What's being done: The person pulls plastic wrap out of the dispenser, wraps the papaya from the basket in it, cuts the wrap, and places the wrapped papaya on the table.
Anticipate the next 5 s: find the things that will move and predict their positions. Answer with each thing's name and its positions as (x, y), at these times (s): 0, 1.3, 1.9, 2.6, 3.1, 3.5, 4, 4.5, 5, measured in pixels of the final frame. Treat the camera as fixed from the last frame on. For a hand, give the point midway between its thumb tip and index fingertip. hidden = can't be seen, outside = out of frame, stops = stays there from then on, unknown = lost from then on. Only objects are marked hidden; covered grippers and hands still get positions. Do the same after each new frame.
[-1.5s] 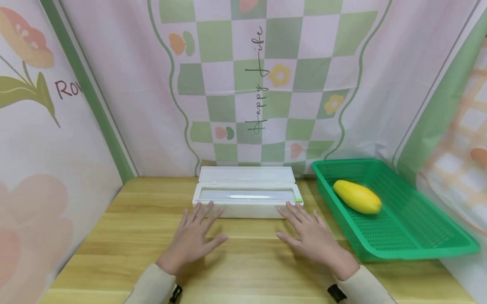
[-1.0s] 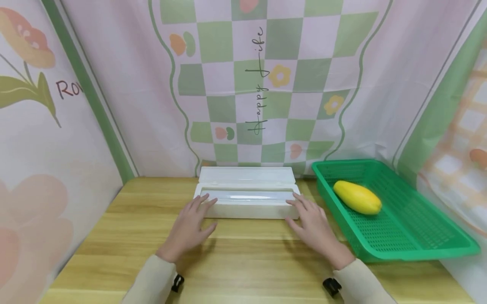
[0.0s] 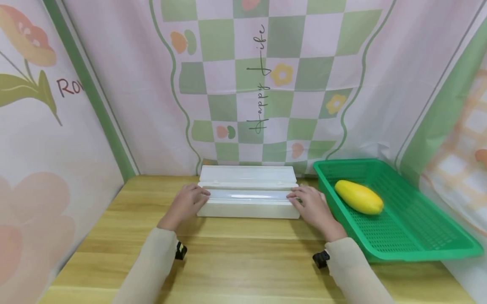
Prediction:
clear plastic wrap sheet: (249, 196) (249, 194) (249, 191) (249, 188) (248, 184) (248, 181) (249, 173) (250, 169) (251, 165)
left hand: (220, 197) (219, 191) (217, 185) (213, 176) (211, 168) (208, 160) (205, 150) (203, 142) (200, 134)
right hand: (299, 199) (299, 192) (301, 185) (306, 178) (309, 171) (312, 163) (316, 151) (320, 143) (325, 134)

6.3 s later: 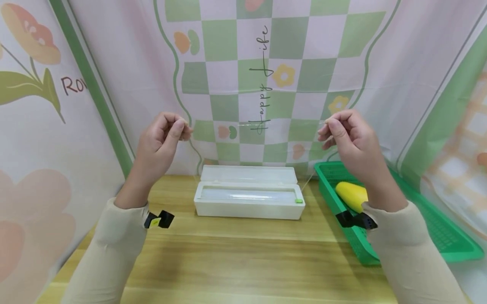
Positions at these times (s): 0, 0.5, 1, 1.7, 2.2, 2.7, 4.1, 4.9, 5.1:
clear plastic wrap sheet: (253, 162) (253, 172) (254, 186) (251, 220) (251, 234) (249, 249) (248, 262) stops
left hand: (194, 126) (193, 144) (199, 162) (202, 215) (209, 243) (206, 279) (219, 259) (213, 257) (213, 259)
right hand: (339, 125) (341, 149) (337, 171) (326, 220) (317, 253) (314, 286) (306, 294) (323, 233) (338, 206)

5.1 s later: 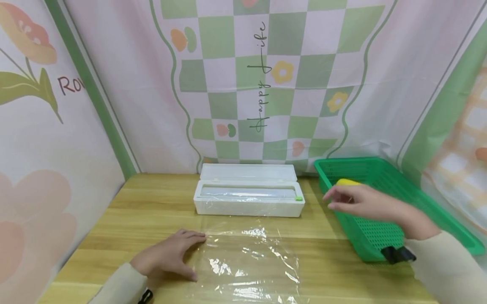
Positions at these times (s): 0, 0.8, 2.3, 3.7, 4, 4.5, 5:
yellow papaya: (350, 184) (350, 184) (362, 181) (274, 206) (261, 222) (248, 242) (246, 246)
right hand: (338, 204) (367, 181) (377, 178) (290, 203) (276, 219) (264, 238) (263, 241)

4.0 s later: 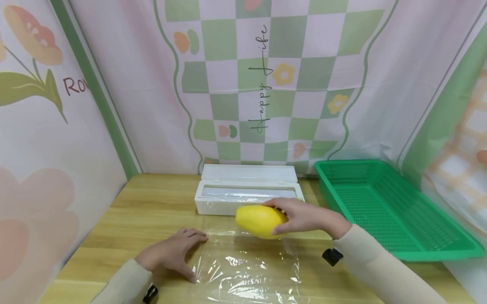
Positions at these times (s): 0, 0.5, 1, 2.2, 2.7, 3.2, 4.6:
yellow papaya: (262, 221) (249, 242) (246, 246) stops
left hand: (213, 258) (213, 258) (213, 258) (208, 276) (214, 278) (205, 298) (208, 263)
right hand: (276, 219) (265, 238) (263, 241) (276, 237) (296, 269) (304, 301) (304, 276)

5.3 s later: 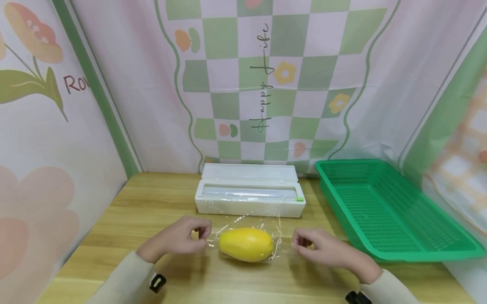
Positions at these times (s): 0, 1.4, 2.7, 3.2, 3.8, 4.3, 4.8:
yellow papaya: (247, 245) (246, 244) (250, 235) (249, 235) (250, 245) (251, 246) (252, 240)
left hand: (213, 241) (230, 232) (248, 232) (248, 234) (252, 246) (251, 248) (253, 242)
right hand: (304, 249) (286, 239) (271, 239) (271, 236) (275, 246) (274, 247) (273, 241)

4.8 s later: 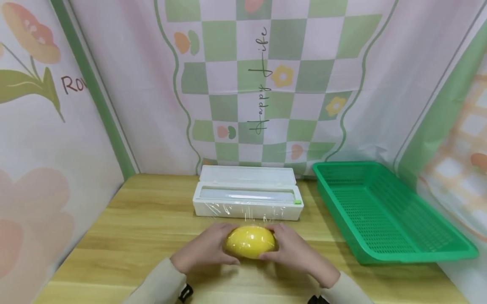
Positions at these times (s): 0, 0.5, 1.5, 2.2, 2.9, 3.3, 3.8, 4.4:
yellow papaya: (250, 241) (249, 235) (248, 222) (248, 221) (250, 222) (252, 222) stops
clear plastic wrap sheet: (249, 233) (249, 230) (248, 221) (248, 220) (251, 221) (254, 222) (256, 223) (259, 223)
left hand: (251, 244) (248, 234) (246, 222) (245, 221) (255, 222) (256, 224) (258, 225) (272, 221)
right hand: (271, 242) (273, 234) (271, 220) (273, 217) (271, 218) (289, 206) (300, 196) (300, 196)

